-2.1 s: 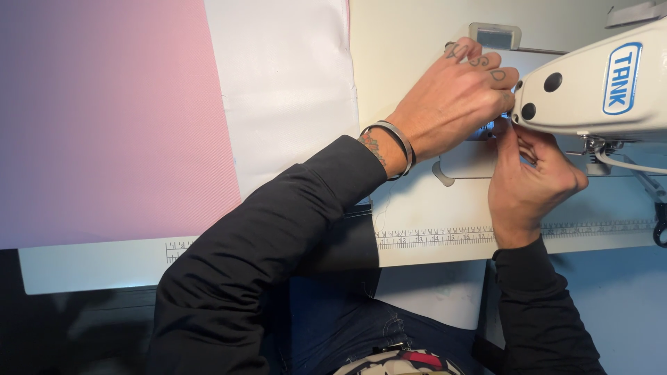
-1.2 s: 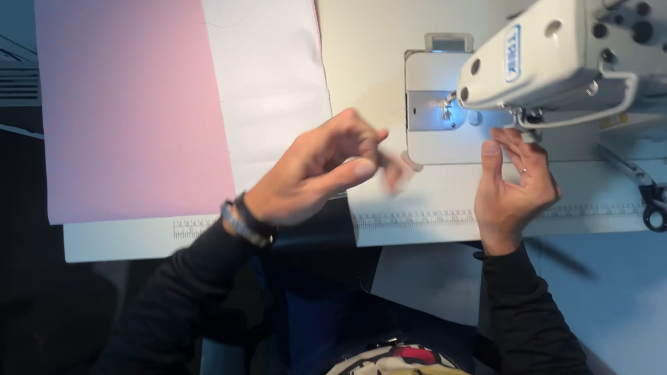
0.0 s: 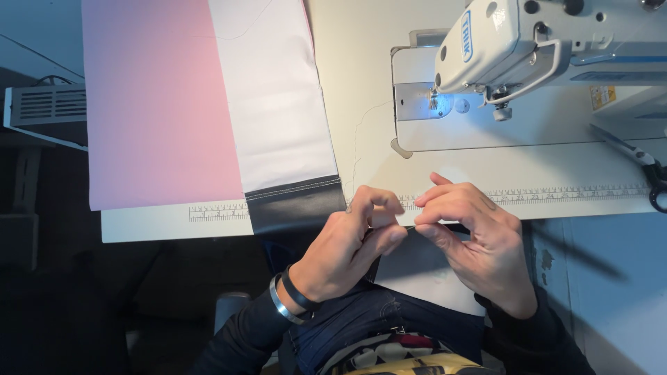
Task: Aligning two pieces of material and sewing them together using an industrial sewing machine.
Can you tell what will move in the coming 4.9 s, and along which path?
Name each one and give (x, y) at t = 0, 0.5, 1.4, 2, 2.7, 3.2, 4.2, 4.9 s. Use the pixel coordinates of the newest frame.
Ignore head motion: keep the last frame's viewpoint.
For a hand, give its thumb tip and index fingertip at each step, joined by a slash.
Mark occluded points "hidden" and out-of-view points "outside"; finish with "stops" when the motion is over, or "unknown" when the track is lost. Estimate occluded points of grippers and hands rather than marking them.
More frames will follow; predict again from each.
thin sewing thread: (355, 161) (361, 151) (358, 119) (395, 132) (431, 144) (414, 154) stops
left hand: (403, 236)/(392, 211) (408, 229)/(410, 215) (394, 156)/(393, 153) (432, 96)/(434, 98) (409, 90)/(416, 89) (419, 95)/(417, 91) (407, 105)/(410, 91) (407, 103)/(409, 92)
right hand: (413, 227)/(420, 218) (406, 220)/(404, 191) (397, 197)/(400, 186) (424, 166)/(427, 136) (414, 207)/(424, 168) (459, 123)/(457, 109) stops

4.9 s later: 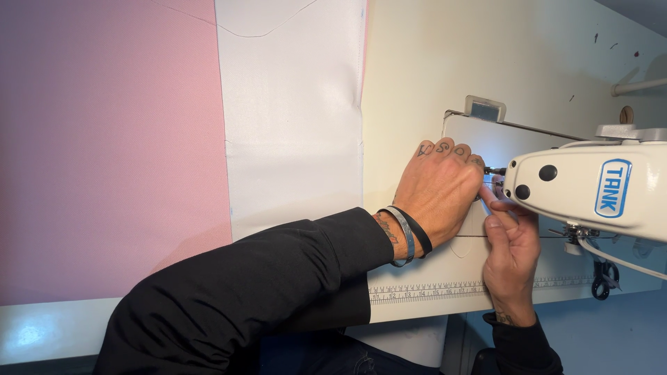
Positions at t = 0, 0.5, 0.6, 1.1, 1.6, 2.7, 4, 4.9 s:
thin sewing thread: (457, 251) (455, 250) (455, 252) (455, 251) (457, 249) (458, 241) (458, 234) (447, 232)
left hand: (459, 193)/(463, 180) (458, 192)/(463, 178) (458, 193)/(463, 179) (459, 192)/(463, 180) (470, 186)/(467, 175) (461, 175)/(455, 172) (462, 162)/(455, 162) (454, 166)/(448, 161)
right hand: (491, 219)/(495, 203) (489, 220)/(492, 205) (488, 219)/(491, 205) (489, 220)/(493, 202) (495, 212)/(511, 184) (485, 205)/(486, 187) (452, 193)/(451, 183) (455, 192)/(458, 173)

